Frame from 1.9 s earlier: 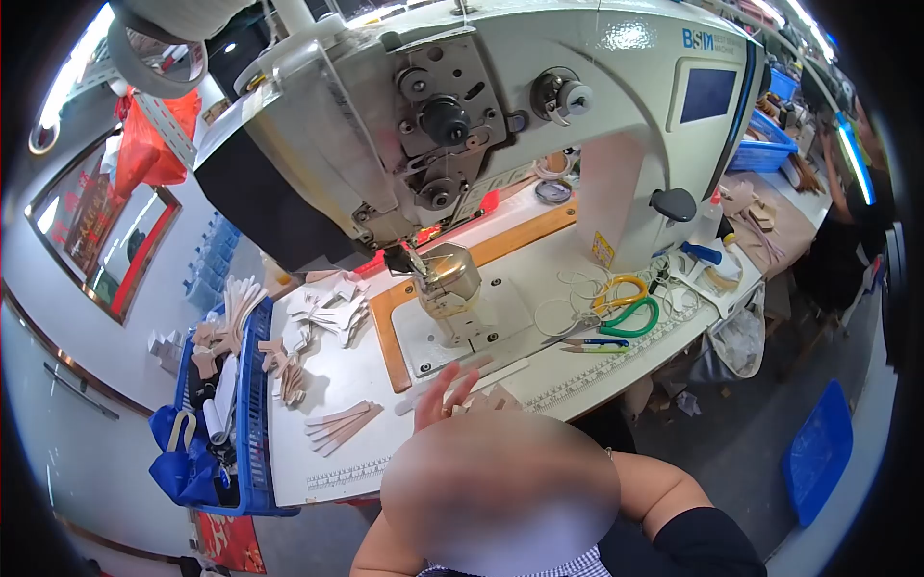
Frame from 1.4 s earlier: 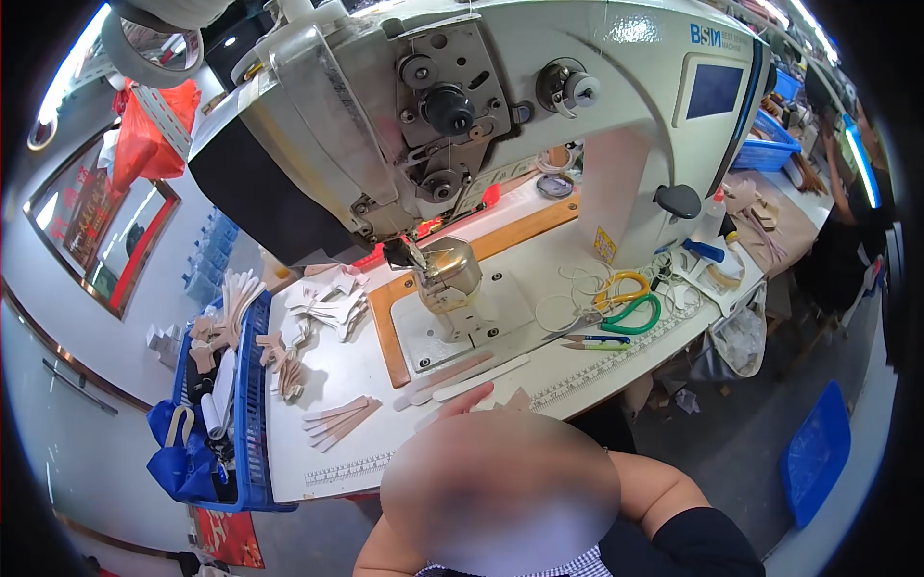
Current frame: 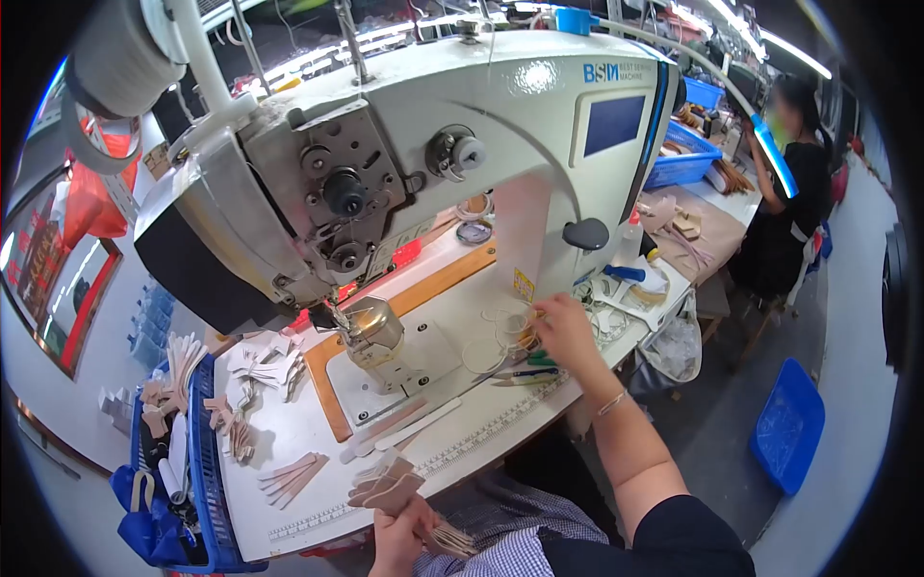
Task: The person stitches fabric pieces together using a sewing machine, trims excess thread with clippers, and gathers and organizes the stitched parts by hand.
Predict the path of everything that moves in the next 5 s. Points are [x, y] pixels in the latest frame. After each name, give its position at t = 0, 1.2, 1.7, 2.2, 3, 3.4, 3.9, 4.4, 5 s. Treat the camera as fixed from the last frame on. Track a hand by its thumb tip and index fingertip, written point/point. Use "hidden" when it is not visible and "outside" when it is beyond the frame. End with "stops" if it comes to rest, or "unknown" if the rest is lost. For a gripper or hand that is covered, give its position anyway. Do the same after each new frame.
bundle of beige fabric pieces: [404, 505] [424, 480] [413, 484] [429, 493] [409, 510] [401, 468] [423, 486] [435, 506] outside
thin white rubber band: [528, 313] [422, 417] [460, 467] [433, 485] hidden hidden hidden hidden hidden
thin white rubber band: hidden hidden hidden hidden [471, 357] [422, 422] [412, 511] [443, 500] [399, 556]
left hand: [420, 500]/[425, 508] [432, 486]/[426, 468] [436, 503]/[442, 489] [429, 499]/[434, 514] [391, 494]/[417, 490] [377, 470]/[395, 450] [406, 479]/[419, 476] [437, 506]/[442, 508] [398, 562]/[397, 551]
right hand: [526, 329]/[529, 318] [445, 446]/[430, 458] [458, 500]/[419, 424] [462, 519]/[413, 470] [471, 371]/[479, 364] [430, 422]/[427, 417] [465, 536]/[422, 525] [465, 522]/[421, 476] [408, 553]/[374, 540]

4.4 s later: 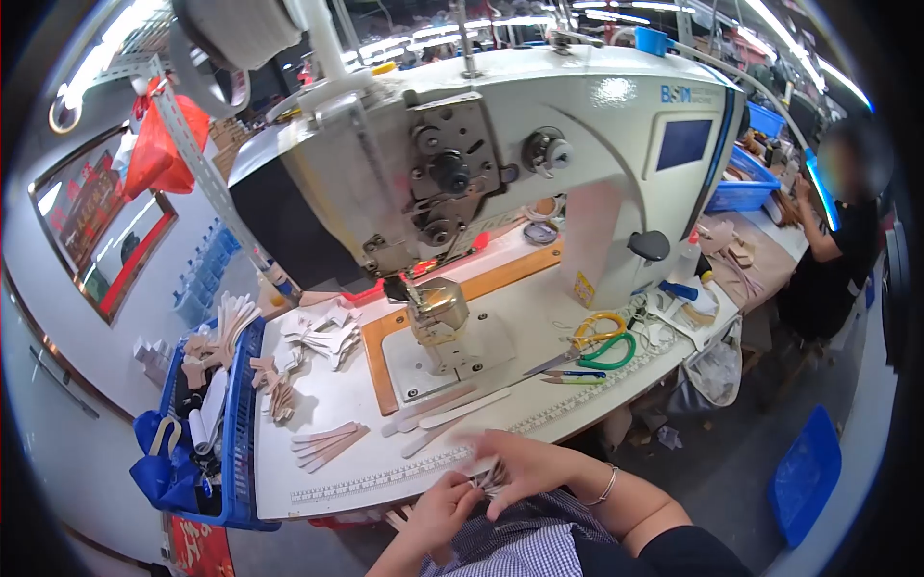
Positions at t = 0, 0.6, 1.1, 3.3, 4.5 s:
bundle of beige fabric pieces: [469, 488] [424, 566] outside hidden hidden
thin white rubber band: [478, 483] [421, 533] hidden hidden hidden
left hand: [470, 489]/[474, 493] [418, 540]/[418, 529] outside unknown
right hand: [498, 505]/[463, 456] [432, 530]/[402, 513] [396, 544]/[373, 529] unknown

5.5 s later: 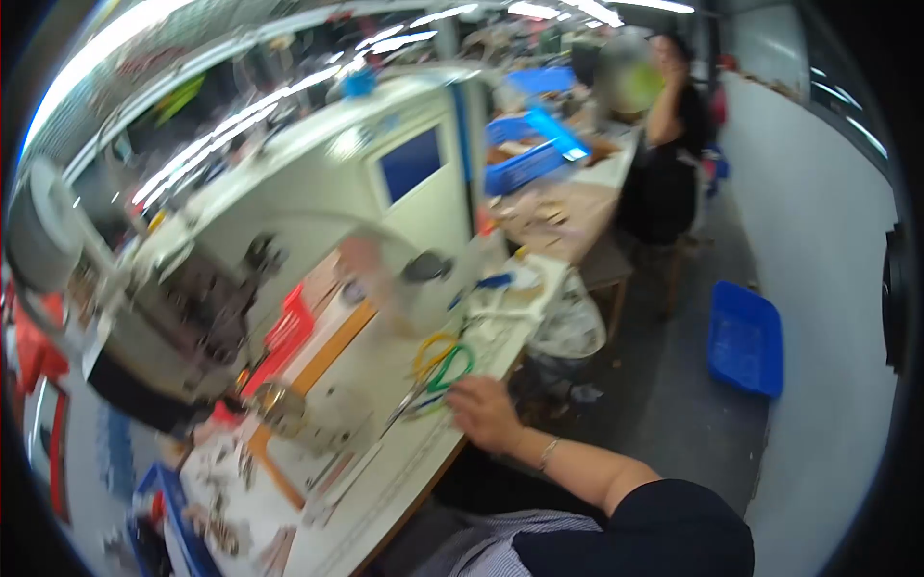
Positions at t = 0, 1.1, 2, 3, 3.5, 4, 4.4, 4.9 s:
large bundle of beige and white fabric pieces: hidden outside outside [467, 571] outside [435, 573] outside outside

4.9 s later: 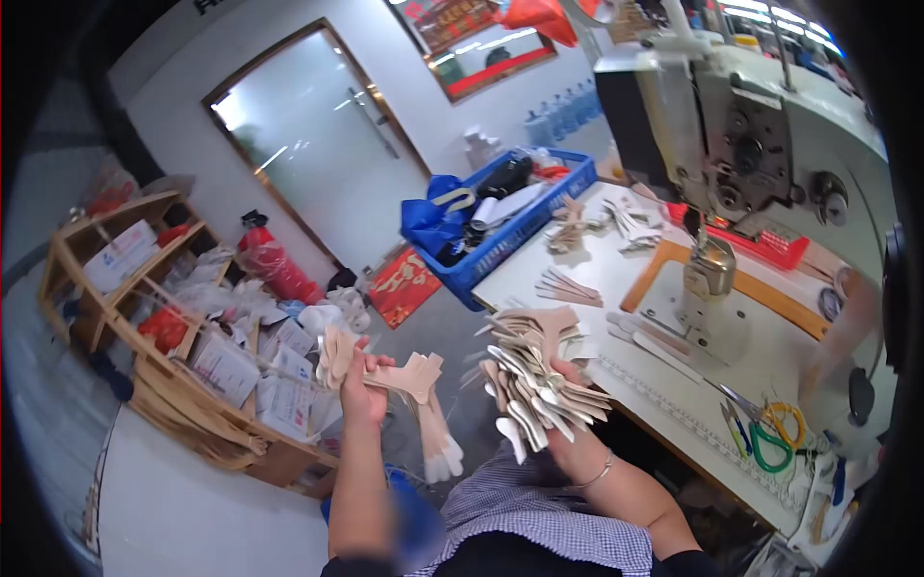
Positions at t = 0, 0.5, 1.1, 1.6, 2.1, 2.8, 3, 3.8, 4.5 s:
bundle of beige fabric pieces: [393, 381] [388, 387] [490, 421] hidden hidden hidden hidden hidden hidden
large bundle of beige and white fabric pieces: [537, 378] [512, 399] [546, 452] [434, 385] [472, 155] [530, 173] stops
left hand: [356, 352]/[368, 341] [415, 408]/[431, 387] [511, 475]/[550, 418] [446, 402]/[448, 383] [429, 152]/[449, 141] [499, 113]/[504, 110] [535, 305]/[560, 296] [547, 457]/[555, 447] [584, 316]/[588, 301]
right hand: [552, 358]/[503, 357] [510, 393]/[481, 418] [536, 440]/[514, 446] [561, 429]/[550, 437] [636, 414]/[635, 402] [648, 385]/[649, 379] [646, 394]/[650, 387] [729, 434]/[741, 423] [656, 386]/[663, 378]

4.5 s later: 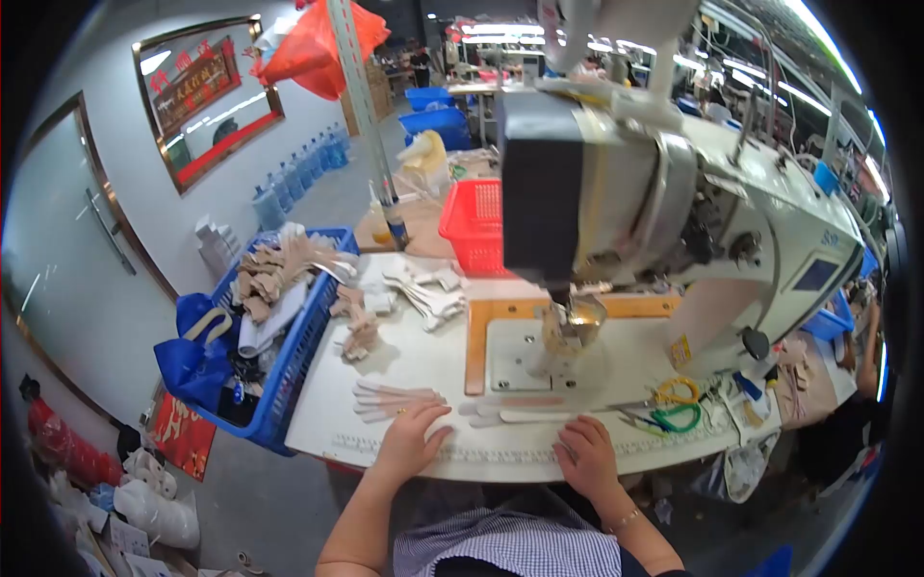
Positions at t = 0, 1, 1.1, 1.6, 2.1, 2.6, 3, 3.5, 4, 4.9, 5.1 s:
stack of white Y-shaped fabric pieces: [427, 294] [415, 270] [399, 270] [430, 364] [445, 368] [485, 395] [527, 445] [541, 507] [520, 545] [491, 485] [507, 496]
thin white rubber band: hidden hidden hidden [438, 401] [452, 403] [479, 383] [526, 444] [546, 510] [541, 501] [533, 485] [514, 497]
left hand: [450, 430]/[446, 412] [430, 278]/[423, 271] [420, 278]/[409, 266] [435, 376]/[437, 375] [446, 379]/[452, 378] [489, 420]/[498, 387] [532, 474]/[539, 453] [527, 508]/[547, 473] [520, 528]/[557, 496] [496, 492]/[506, 480] [508, 499]/[516, 472]
right hand: [560, 448]/[565, 438] [559, 451]/[561, 443] [559, 451]/[562, 442] [553, 452]/[555, 440] [555, 454]/[556, 441] [553, 424]/[556, 412] [541, 457]/[545, 443] [557, 533]/[557, 536] [563, 526]/[552, 520] [551, 502]/[548, 499] [523, 513]/[519, 502]

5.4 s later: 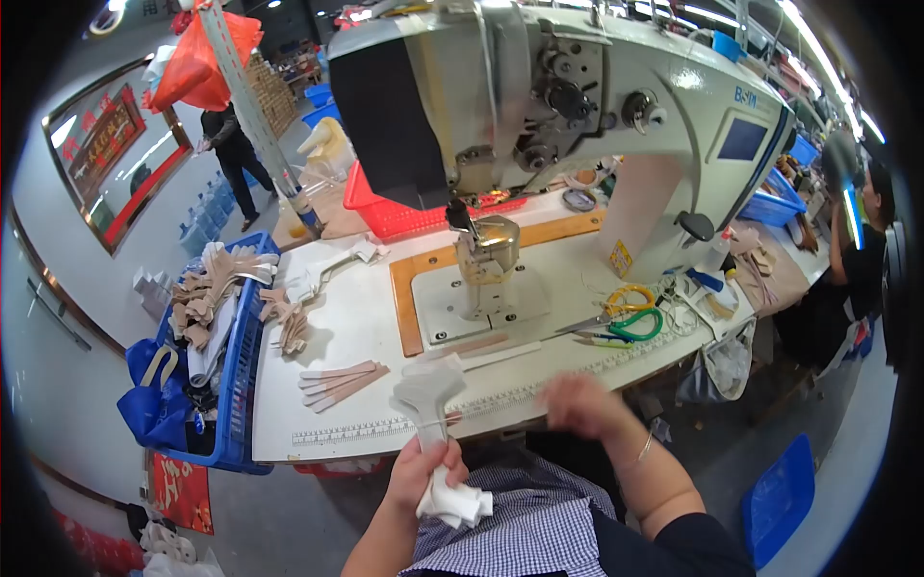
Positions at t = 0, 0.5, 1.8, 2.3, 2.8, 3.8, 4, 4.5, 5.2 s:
stack of white Y-shaped fabric pieces: [435, 433] [450, 461] [607, 375] [621, 341] [582, 262] [572, 283] stops
green thread clippers: [602, 339] hidden hidden hidden hidden [626, 352] [640, 319] [606, 284] [613, 291]
thin white rubber band: [524, 406] [589, 336] hidden hidden hidden hidden hidden hidden hidden
left hand: [441, 446]/[452, 413] [457, 461]/[474, 429] [603, 397]/[605, 382] [628, 351]/[631, 341] [547, 395]/[543, 370] [517, 357]/[518, 344] [518, 364]/[521, 355] [486, 425]/[487, 419] [490, 411]/[490, 407]
right hand: [550, 401]/[546, 408] [614, 328]/[604, 317] [630, 392]/[649, 368] [604, 392]/[604, 344] [581, 300]/[581, 287] [644, 357]/[643, 343] [636, 321]/[641, 314] [586, 307]/[588, 301] [629, 421]/[640, 405]

